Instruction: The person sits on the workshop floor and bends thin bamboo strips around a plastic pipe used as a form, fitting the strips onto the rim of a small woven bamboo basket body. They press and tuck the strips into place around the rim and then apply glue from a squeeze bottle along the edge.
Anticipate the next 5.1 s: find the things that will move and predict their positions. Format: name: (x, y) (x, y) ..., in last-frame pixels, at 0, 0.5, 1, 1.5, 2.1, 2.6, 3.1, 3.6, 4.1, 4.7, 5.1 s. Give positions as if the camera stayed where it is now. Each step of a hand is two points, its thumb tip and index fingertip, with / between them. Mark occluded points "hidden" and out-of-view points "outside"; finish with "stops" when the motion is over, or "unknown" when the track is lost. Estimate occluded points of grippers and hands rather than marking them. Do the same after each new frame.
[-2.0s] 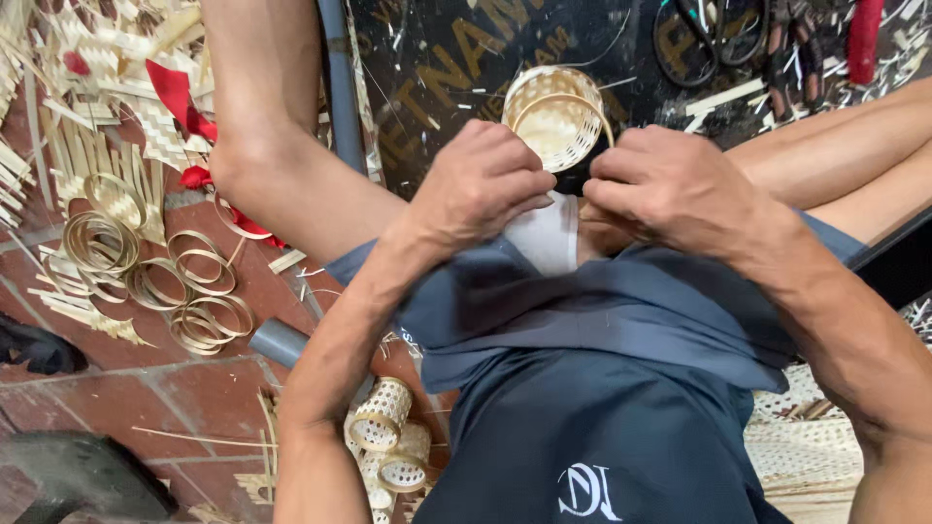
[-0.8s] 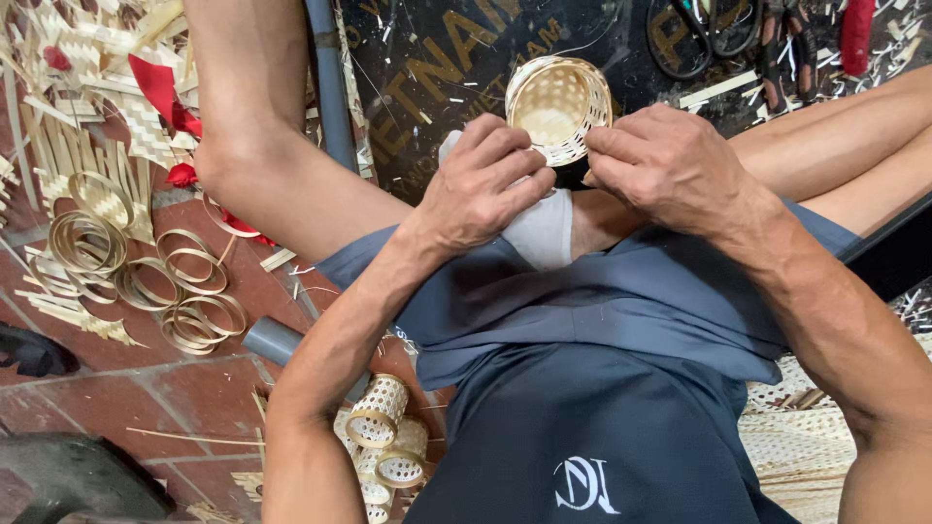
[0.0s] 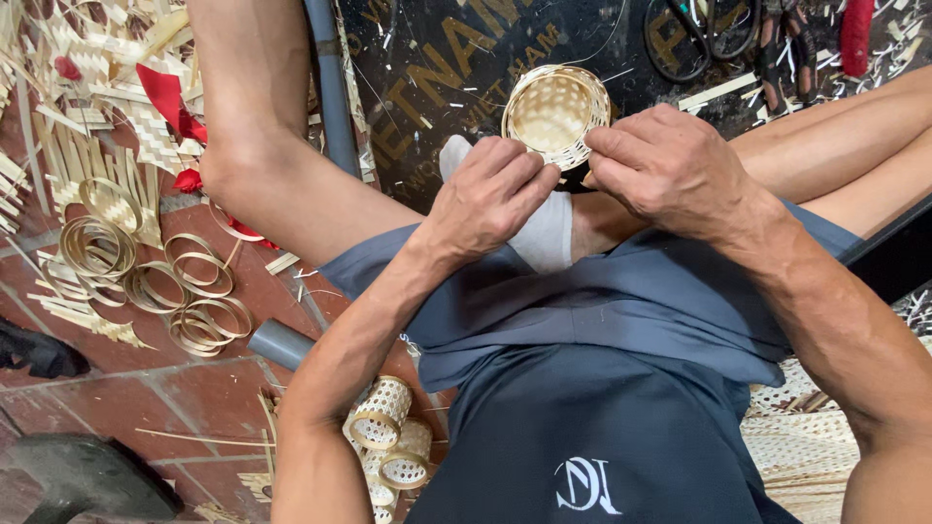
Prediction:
small woven bamboo basket: (555, 116) (556, 116) (559, 113) (555, 113) (552, 118) (548, 117) (548, 118) (534, 129) (539, 174) (553, 203) (561, 229)
curved bamboo rim strip: (561, 74) (560, 73) (565, 75) (559, 76) (558, 80) (554, 81) (553, 77) (545, 150) (551, 189) (571, 188) (572, 211)
left hand: (539, 197)/(554, 166) (541, 187)/(554, 161) (562, 182)/(573, 160) (550, 175)/(565, 152) (538, 173)/(550, 162) (541, 174)/(546, 164) (532, 181)/(538, 163) (497, 241)/(510, 212) (517, 289)/(522, 265) (518, 328)/(516, 306) (530, 325)/(539, 307)
right hand: (601, 180)/(598, 157) (613, 177)/(608, 159) (606, 185)/(606, 162) (600, 182)/(601, 161) (603, 185)/(601, 166) (606, 181)/(601, 163) (592, 174)/(595, 155) (595, 244)/(595, 226) (574, 297)/(565, 281) (582, 278)/(571, 249) (599, 291)/(581, 274)

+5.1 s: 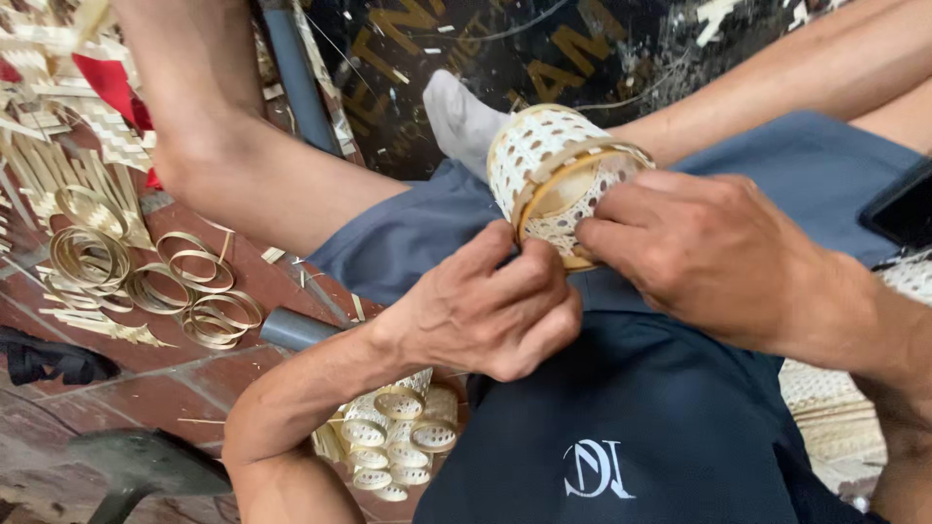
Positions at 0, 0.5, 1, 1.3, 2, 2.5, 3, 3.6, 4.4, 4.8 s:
small woven bamboo basket: (568, 185) (565, 192) (563, 184) (558, 180) (549, 173) (552, 165) (572, 145) (569, 157) (557, 168) (557, 169)
curved bamboo rim strip: (580, 162) (566, 149) (540, 151) (536, 143) (554, 133) (552, 131) (570, 103) (565, 103) (556, 123) (556, 133)
left hand: (542, 302)/(550, 282) (549, 286)/(566, 255) (555, 264)/(572, 236) (545, 261)/(568, 229) (556, 260)/(569, 228) (537, 249)/(547, 225) (566, 210)/(539, 160) (556, 214)/(531, 181) (547, 237)/(560, 205) (543, 240)/(554, 214)
right hand: (619, 253)/(597, 236) (612, 259)/(588, 235) (588, 151)/(572, 129) (572, 140)/(568, 112) (607, 154)/(626, 125) (598, 243)/(587, 224) (554, 227)/(583, 207) (589, 179)/(566, 153) (606, 232)/(582, 195) (615, 220)/(586, 195)

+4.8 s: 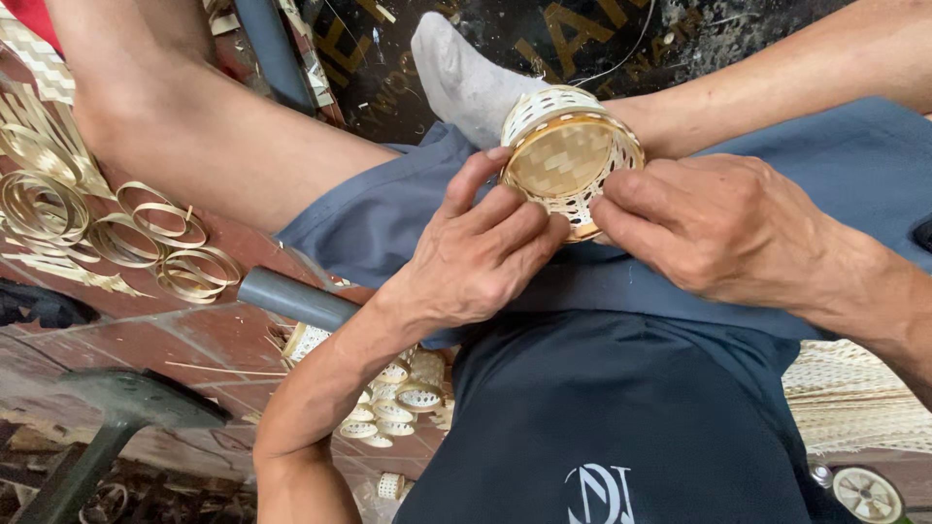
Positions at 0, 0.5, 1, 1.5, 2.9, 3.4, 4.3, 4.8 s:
small woven bamboo basket: (571, 162) (578, 211) (570, 205) (567, 207) (574, 243) (595, 206) (557, 178) (546, 170)
curved bamboo rim strip: (574, 116) (580, 190) (569, 157) (568, 173) (574, 218) (600, 142) (566, 116) (547, 95)
left hand: (546, 245)/(562, 218) (528, 311)/(556, 278) (545, 281)/(568, 249) (542, 280)/(549, 252) (554, 315)/(575, 280) (531, 301)/(508, 188) (538, 244)/(526, 178) (542, 257)/(506, 203)
right hand: (634, 230)/(603, 198) (648, 276)/(620, 249) (619, 256)/(633, 246) (612, 265)/(623, 247) (623, 294)/(640, 284) (663, 277)/(643, 256) (567, 261)/(581, 248) (617, 236)/(602, 214)

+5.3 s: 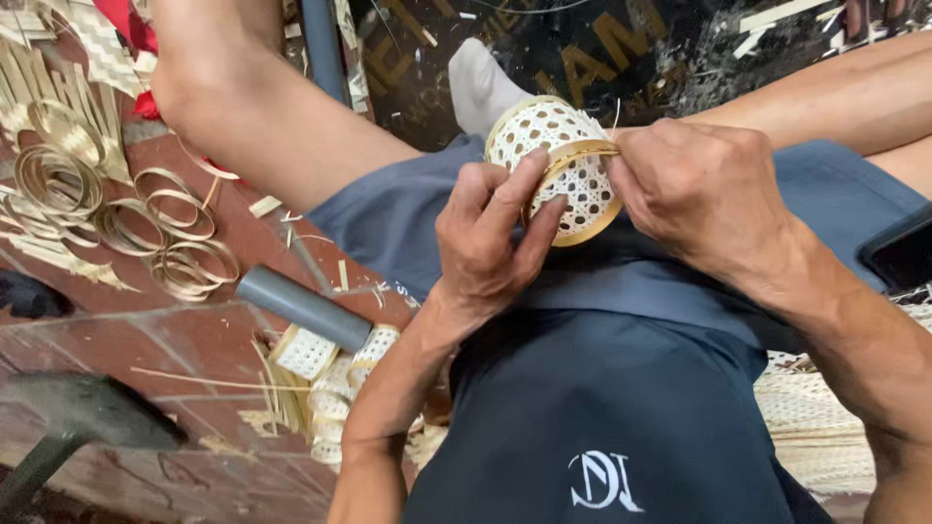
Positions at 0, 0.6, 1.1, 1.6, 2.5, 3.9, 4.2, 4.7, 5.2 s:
small woven bamboo basket: (553, 169) (560, 184) (565, 198) (576, 196) (595, 48) (593, 62) (593, 65) (592, 101) (588, 87)
curved bamboo rim strip: (571, 156) (595, 176) (557, 155) (573, 154) hidden hidden hidden hidden hidden
left hand: (555, 206)/(533, 156) (554, 211)/(565, 175) (538, 179)/(524, 156) (546, 173)/(536, 177) (553, 95)/(540, 21) (566, 105)/(534, 30) (563, 107)/(536, 27) (583, 107)/(585, 101) (560, 41)/(560, 20)
right hand: (622, 160)/(632, 157) (613, 176)/(639, 188) (577, 163)/(585, 153) (579, 156)/(598, 145) (641, 51)/outside (605, 101)/(652, 12) (605, 110)/(652, 26) (617, 130)/(643, 105) (623, 40)/(635, 47)

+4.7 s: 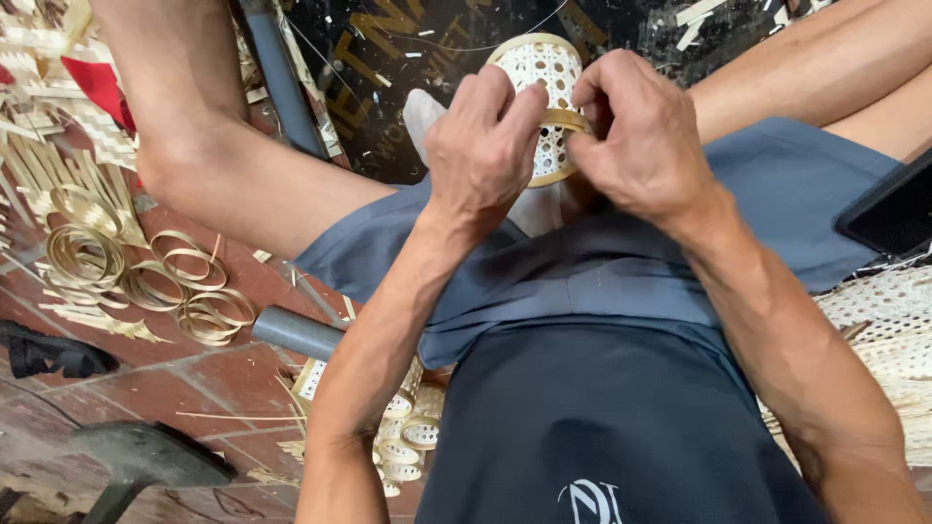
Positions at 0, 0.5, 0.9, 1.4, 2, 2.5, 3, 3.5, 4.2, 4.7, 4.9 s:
small woven bamboo basket: (537, 108) (537, 92) (533, 88) (539, 93) (539, 86) (531, 84) (534, 79) (543, 85) (558, 85) stops
left hand: (529, 115)/(527, 109) (503, 53)/(496, 35) (481, 61)/(476, 23) (510, 93)/(483, 64) (516, 96)/(490, 78) (495, 92)/(503, 30) (495, 93)/(467, 42) (503, 56)/(501, 37) (512, 91)/(514, 66) stops
right hand: (570, 130)/(589, 103) (563, 43)/(573, 48) (575, 70)/(595, 60) (563, 95)/(608, 86) (567, 74)/(604, 68) (556, 42)/(575, 48) outside outside (581, 2)/outside outside outside

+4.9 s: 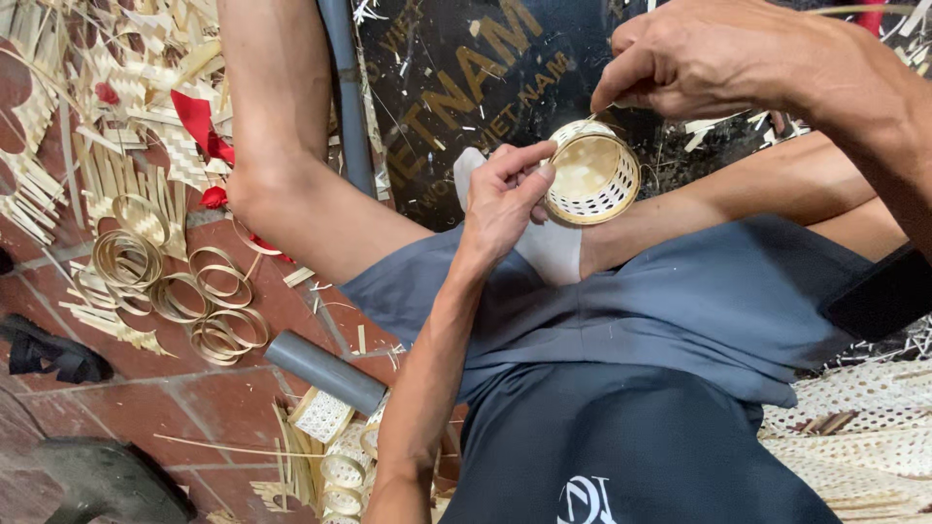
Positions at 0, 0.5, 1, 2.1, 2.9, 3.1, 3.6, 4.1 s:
small woven bamboo basket: (590, 173) (595, 172) (599, 179) (599, 179) (598, 184) (597, 184) (605, 176) (608, 180)
long thin bamboo strip: (596, 112) (599, 111) (600, 126) (586, 143) (583, 147) (577, 147) (637, 103) (643, 148)
left hand: (550, 168)/(555, 148) (556, 167)/(563, 143) (561, 170)/(566, 155) (562, 161)/(567, 158) (562, 167)/(565, 150) (564, 163)/(564, 153) (567, 165)/(567, 150) (569, 171)/(578, 146)
right hand: (629, 102)/(587, 102) (633, 119)/(577, 112) (579, 149)/(591, 133) (587, 149)/(582, 139) (541, 138)/(564, 145) (570, 132)/(581, 119) (624, 111)/(620, 104) (661, 161)/(648, 139)

